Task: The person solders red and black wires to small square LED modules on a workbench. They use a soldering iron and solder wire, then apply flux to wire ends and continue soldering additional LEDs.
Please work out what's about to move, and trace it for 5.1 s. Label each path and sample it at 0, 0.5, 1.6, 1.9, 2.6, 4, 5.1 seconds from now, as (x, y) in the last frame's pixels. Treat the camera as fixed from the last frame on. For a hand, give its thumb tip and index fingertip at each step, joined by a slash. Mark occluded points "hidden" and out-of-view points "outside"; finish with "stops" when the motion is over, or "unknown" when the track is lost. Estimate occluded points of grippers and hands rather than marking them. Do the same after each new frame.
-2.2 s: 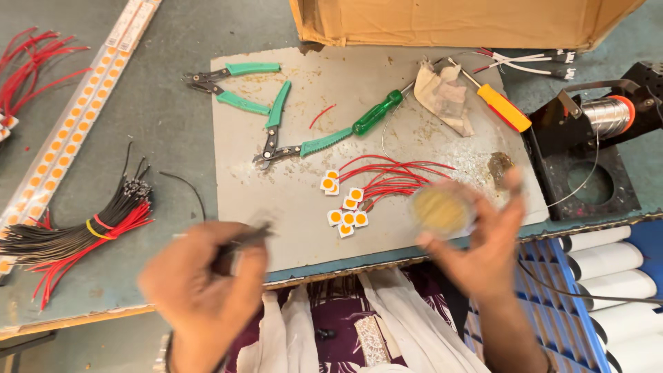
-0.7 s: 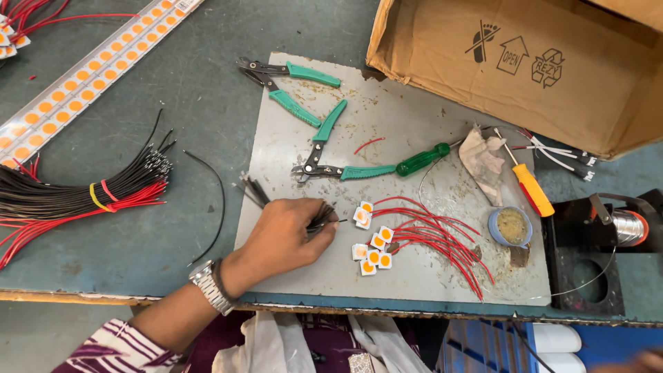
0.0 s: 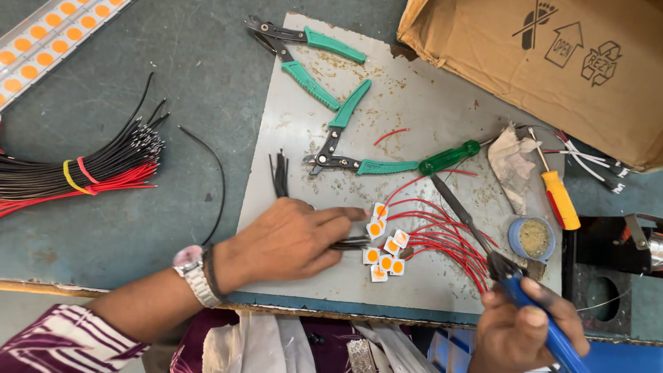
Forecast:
small bunch of black wires: (302, 225) (268, 233) (278, 245) (276, 240) (281, 238) (284, 239) (270, 231)
blue-handled soldering iron: (513, 282) (382, 212) (376, 222) (374, 223) (507, 282) (513, 292) (597, 286)
square LED module with red wire: (375, 228) hidden (340, 250) (342, 249) (342, 245) (343, 246) (339, 241)
left hand: (333, 255)/(337, 232) (308, 257)/(307, 240) (316, 272)/(321, 249) (315, 268)/(332, 240) (321, 262)/(329, 238) (325, 268)/(324, 244) (311, 265)/(316, 240)
right hand: (535, 311)/(551, 299) (364, 238)/(365, 218) (351, 255)/(361, 234) (347, 254)/(361, 232) (517, 309)/(540, 285) (532, 289)/(526, 283) (615, 276)/(605, 271)

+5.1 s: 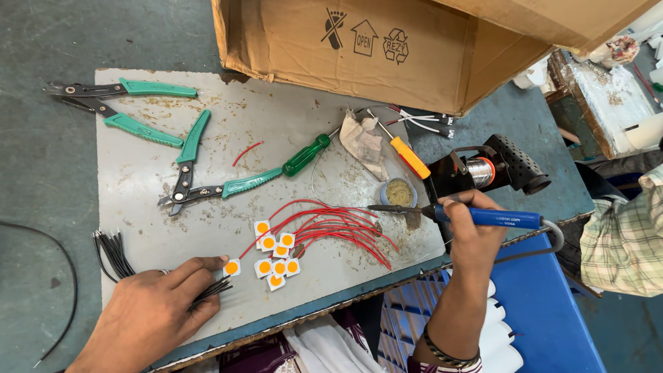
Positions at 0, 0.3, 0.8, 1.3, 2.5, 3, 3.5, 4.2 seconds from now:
small bunch of black wires: (153, 288) (154, 289) (157, 290) (162, 292) (165, 291) (164, 291) (165, 292) (134, 278)
blue-handled soldering iron: (445, 213) (443, 214) (459, 222) (330, 270) (321, 267) (327, 268) (328, 267) (321, 249)
square LED module with red wire: (231, 267) (231, 267) (233, 267) (234, 264) (235, 264) (235, 264) (236, 263) (218, 236)
left hand: (214, 302)/(210, 276) (215, 299)/(212, 275) (217, 301)/(214, 277) (218, 295)/(212, 274) (218, 295)/(214, 274) (219, 295)/(213, 276) (221, 297)/(215, 277) (196, 276)/(189, 259)
right hand: (452, 201)/(446, 200) (449, 202)/(442, 201) (470, 214)/(469, 211) (332, 262)/(329, 254) (320, 262)/(318, 255) (330, 260)/(329, 253) (332, 258)/(330, 252) (304, 272)/(308, 246)

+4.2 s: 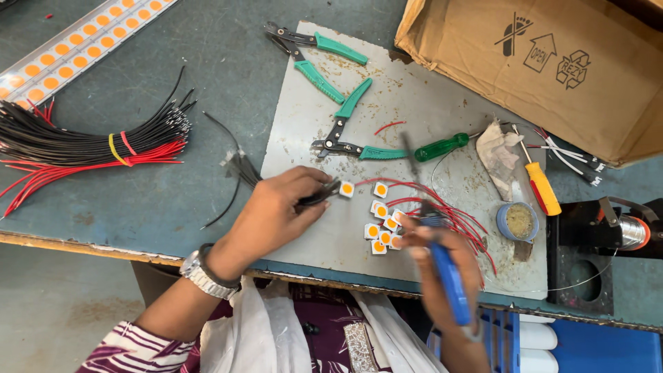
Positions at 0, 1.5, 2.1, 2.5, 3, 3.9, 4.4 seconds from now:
small bunch of black wires: (282, 194) (286, 223) (281, 235) stops
blue-handled soldering iron: (437, 236) (401, 219) (377, 225) (383, 226) (514, 255) (416, 277) (413, 270)
left hand: (324, 212)/(324, 197) (319, 238)/(317, 226) (319, 255)/(319, 239) (319, 256)/(325, 233) stops
right hand: (413, 249)/(423, 228) (360, 241)/(389, 220) (357, 247)/(371, 230) (364, 249)/(375, 229) (510, 281)/(525, 248) (409, 271)/(412, 261) (407, 265)/(405, 255)

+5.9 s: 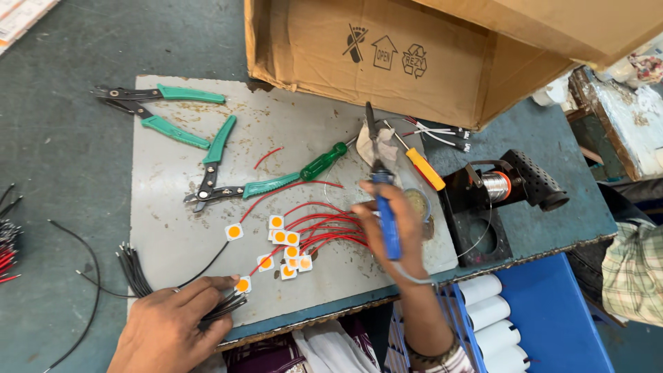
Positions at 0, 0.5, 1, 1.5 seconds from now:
blue-handled soldering iron: (382, 189) (341, 182) (399, 160) (363, 234)
thin silver solder wire: (473, 246) (470, 245) (479, 233) (466, 249)
right hand: (361, 209)/(371, 187) (341, 210)/(333, 190) (380, 187)/(383, 165) (345, 253)/(356, 237)

